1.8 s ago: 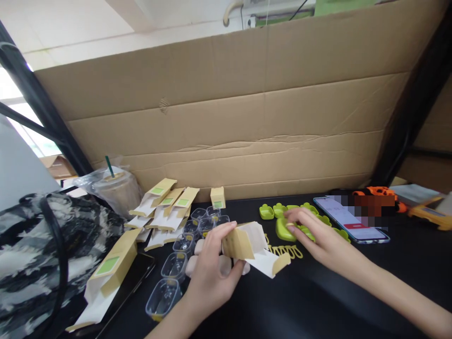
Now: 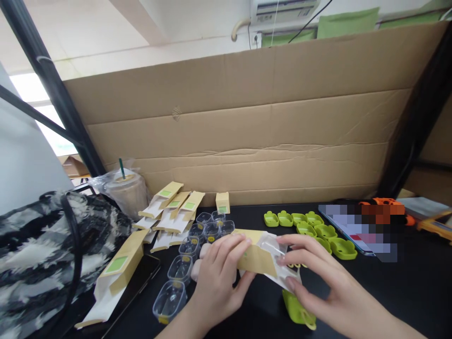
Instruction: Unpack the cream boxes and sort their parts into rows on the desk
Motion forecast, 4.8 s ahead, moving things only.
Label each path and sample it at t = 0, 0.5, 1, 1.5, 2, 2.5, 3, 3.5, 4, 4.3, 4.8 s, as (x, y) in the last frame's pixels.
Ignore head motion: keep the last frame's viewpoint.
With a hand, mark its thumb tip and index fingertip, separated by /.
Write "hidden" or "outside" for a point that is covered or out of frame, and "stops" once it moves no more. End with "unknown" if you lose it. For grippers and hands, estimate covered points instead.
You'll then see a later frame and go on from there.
cream cardboard box: (254, 253) (260, 258) (274, 278) (255, 261) (248, 240) (255, 244) (252, 245) (260, 254) (261, 269) (280, 246) (246, 206)
clear plastic container: (272, 250) (282, 211) (236, 214) (231, 216) stops
left hand: (248, 264)/(250, 242) (249, 270)/(252, 247) (258, 289)/(266, 267) (252, 278)/(242, 241) (248, 244)/(244, 238) (255, 253)/(254, 248) (249, 248)/(262, 247) (254, 253)/(252, 248) (267, 265)/(254, 248) (280, 314)/(264, 248) (217, 236)/(230, 224)
right hand: (295, 274)/(280, 270) (274, 220)/(270, 212) (233, 213)/(232, 207) (239, 214)/(235, 206) (285, 279)/(278, 259) (295, 285)/(273, 276) (303, 309)/(277, 293) (294, 294)/(271, 294) (303, 317)/(274, 306) (309, 268)/(285, 260) (305, 268)/(293, 266)

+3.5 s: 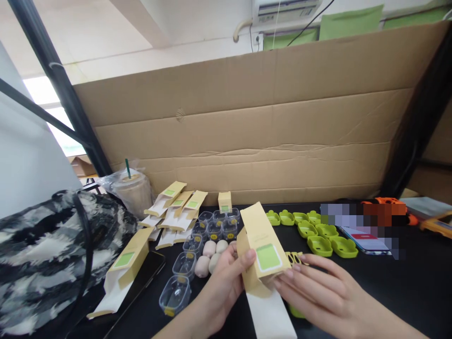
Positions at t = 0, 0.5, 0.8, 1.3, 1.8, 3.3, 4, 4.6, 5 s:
cream cardboard box: (262, 250) (263, 264) (280, 242) (248, 204) (199, 194) (191, 196) stops
green plastic lid: (297, 311) (297, 311) (297, 311) (297, 311) (297, 311) (302, 300) (277, 272) (278, 283) (278, 283)
pale pink roller: hidden hidden hidden hidden hidden hidden (269, 281) (271, 291) (272, 291)
left hand: (256, 249)/(254, 245) (268, 261)/(256, 246) (281, 307)/(266, 245) (220, 233)/(232, 221) (187, 206)/(202, 193) (287, 301)/(286, 287) (269, 270)/(274, 277) (292, 303)/(267, 277) (289, 299)/(270, 274)
right hand: (294, 287)/(272, 289) (303, 310)/(275, 300) (309, 265)/(286, 257) (306, 264)/(294, 262) (318, 280)/(292, 277) (316, 325)/(294, 291) (293, 292)/(272, 261) (297, 308)/(268, 272) (296, 311)/(264, 276)

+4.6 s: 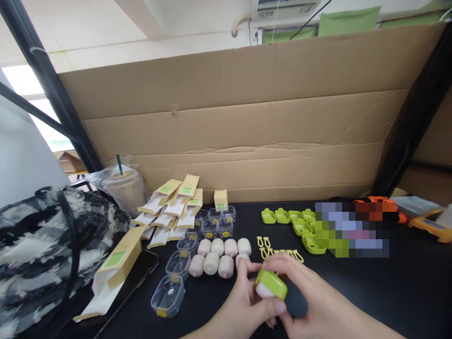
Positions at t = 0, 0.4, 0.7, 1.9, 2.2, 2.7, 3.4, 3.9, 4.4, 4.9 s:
green plastic lid: (272, 283) (272, 283) (277, 283) (295, 242) (281, 265) (267, 278) (267, 283) (284, 289) (272, 301) (270, 298)
pale pink roller: (265, 291) (266, 290) (270, 293) (195, 286) (191, 288) stops
yellow loop strap: hidden hidden hidden hidden (294, 258) (281, 268) (278, 276) (271, 273) (279, 231) (277, 239)
left hand: (286, 303)/(262, 276) (283, 298)/(264, 273) (284, 305)/(269, 277) (195, 292)/(208, 273) (267, 282)/(270, 274) (273, 275)/(272, 271) (279, 286)/(272, 279) (281, 286)/(279, 282) (278, 230)/(276, 229) (280, 236)/(278, 231)
right hand: (290, 306)/(262, 272) (289, 309)/(258, 275) (292, 311)/(264, 275) (292, 251)/(292, 226) (282, 282)/(277, 247) (277, 270)/(272, 262) (274, 277)/(278, 283) (285, 304)/(264, 267) (278, 321)/(269, 292) (276, 322)/(266, 292)

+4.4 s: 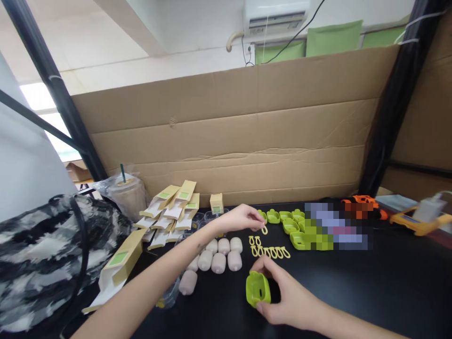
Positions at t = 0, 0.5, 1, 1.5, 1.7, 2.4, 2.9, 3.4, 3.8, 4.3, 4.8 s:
green plastic lid: (258, 290) (256, 289) (256, 287) (257, 217) (244, 216) (248, 218) stops
yellow loop strap: (264, 229) (267, 238) (263, 242) stops
cream cardboard box: (216, 203) (216, 203) (216, 203) (216, 203) (216, 203) (214, 205) (222, 189) (249, 257) (246, 252) (238, 246) (239, 245)
left hand: (266, 228)/(265, 228) (271, 236)/(270, 231) (267, 238)/(267, 234) (267, 275)/(267, 278) (288, 331)/(274, 328) (289, 338)/(278, 321) (273, 311)/(276, 294) (245, 273)/(247, 239) (240, 267)/(242, 238) (235, 261)/(246, 252) (235, 260)/(238, 268)
right hand: (264, 310)/(257, 284) (262, 310)/(255, 284) (260, 303)/(250, 277) (259, 227)/(253, 214) (240, 213)/(237, 206) (214, 202)/(213, 196) (224, 194)/(221, 182) (268, 271)/(258, 247) (270, 269)/(261, 250) (266, 275)/(252, 267) (262, 257)/(258, 244)

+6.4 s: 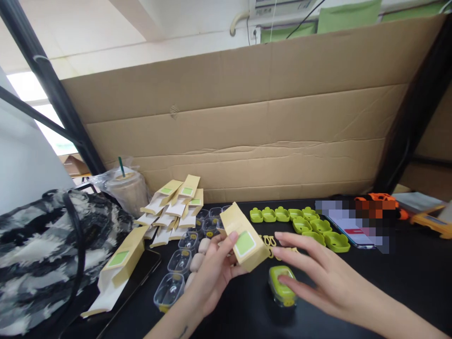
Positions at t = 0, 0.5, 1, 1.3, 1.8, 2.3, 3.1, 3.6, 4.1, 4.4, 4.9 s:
cream cardboard box: (243, 237) (264, 250) (262, 251) (255, 259) (259, 271) (272, 258) (140, 262) stops
green lid with roller and loop: (282, 283) (282, 283) (282, 283) (282, 283) (282, 283) (282, 283) (282, 283) (282, 283) (286, 297) (283, 294) (304, 258)
clear plastic container: (280, 298) (280, 298) (280, 298) (280, 298) (280, 298) (280, 298) (280, 298) (280, 298) (282, 310) (276, 306) (280, 293)
left hand: (239, 231)/(239, 231) (253, 235)/(265, 241) (251, 236)/(262, 239) (250, 234)/(258, 238) (266, 251)/(264, 249) (286, 331)/(282, 272) (119, 296)/(131, 268) (126, 302)/(127, 263) (296, 327)/(282, 254) (284, 317)/(267, 253) (261, 272)/(265, 251)
right hand: (288, 272)/(271, 252) (304, 289)/(276, 281) (299, 283)/(291, 289) (295, 278)/(270, 272) (300, 312)/(276, 303) (300, 263)/(282, 262) (303, 292)/(283, 290) (294, 280)/(280, 280) (283, 279)/(282, 285) (284, 280)/(280, 292) (311, 245)/(299, 246)

